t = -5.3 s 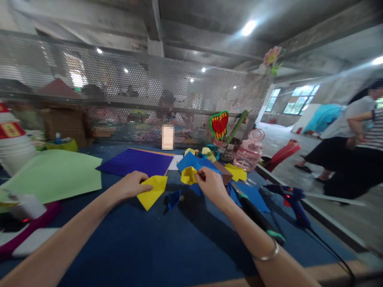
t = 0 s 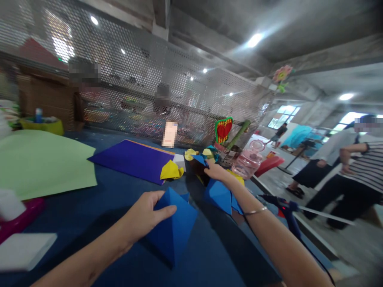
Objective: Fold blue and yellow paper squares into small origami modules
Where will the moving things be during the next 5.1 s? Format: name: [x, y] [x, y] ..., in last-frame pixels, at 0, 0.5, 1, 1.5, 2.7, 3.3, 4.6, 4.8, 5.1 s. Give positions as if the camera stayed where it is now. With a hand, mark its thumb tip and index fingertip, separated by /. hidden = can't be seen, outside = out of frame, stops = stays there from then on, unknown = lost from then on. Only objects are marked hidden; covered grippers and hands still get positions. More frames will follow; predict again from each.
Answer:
small blue origami module: [186, 198] [186, 198] [186, 198] [186, 198] [186, 198] [186, 198] [182, 195] [180, 193] [178, 192]
creased blue paper square: [172, 225] [173, 223] [172, 223] [172, 223] [172, 225] [156, 195] [162, 204] [161, 228] [161, 228]
creased blue paper square: hidden [218, 196] [221, 197] [223, 198] [221, 205] [223, 207] [221, 196] stops
stack of blue and brown folded papers: hidden [197, 163] [203, 155] [200, 150] [194, 166] stops
left hand: [180, 209]/[180, 209] [181, 206]/[179, 209] [181, 207]/[179, 209] [180, 207]/[176, 209] [181, 209]/[178, 210] [162, 180]/[160, 181] [160, 190]/[164, 171] [167, 204]/[172, 190] [173, 202]/[172, 186]

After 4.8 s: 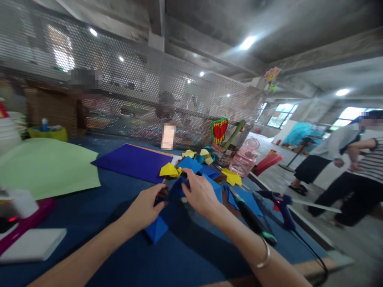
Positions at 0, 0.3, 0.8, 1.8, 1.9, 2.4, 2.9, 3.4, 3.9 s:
small blue origami module: [177, 189] [175, 188] [177, 190] [175, 194] [174, 195] [173, 194] [153, 181] [147, 181] [147, 181]
creased blue paper square: [157, 227] [157, 227] [157, 227] [157, 227] [157, 227] [157, 227] [151, 212] [176, 187] [171, 197]
left hand: [165, 201]/[170, 188] [171, 198]/[170, 184] [173, 196]/[172, 195] [168, 193]/[166, 198] [167, 195]/[162, 203] [163, 192]/[162, 199] [146, 180]/[141, 192] [143, 170]/[139, 174] [173, 192]/[171, 191]
right hand: [185, 182]/[182, 171] [181, 185]/[177, 177] [178, 195]/[173, 190] [177, 196]/[171, 196] [176, 197]/[170, 198] [177, 194]/[166, 189] [164, 232]/[154, 210] [186, 185]/[182, 185] [182, 186]/[181, 184]

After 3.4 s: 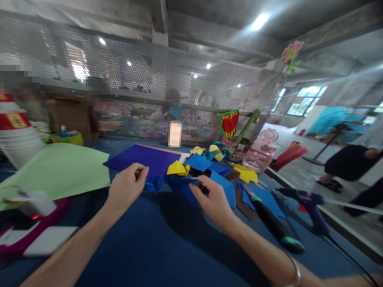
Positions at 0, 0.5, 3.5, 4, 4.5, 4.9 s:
creased blue paper square: [183, 187] [177, 197] [170, 221] [167, 225] [178, 207] [171, 214]
left hand: [148, 169]/[146, 174] [178, 192]/[177, 190] unknown
right hand: [192, 184]/[188, 184] [188, 185]/[188, 183] [178, 232]/[186, 235] [178, 229]/[187, 234] [187, 207]/[190, 208] [188, 205]/[194, 207]

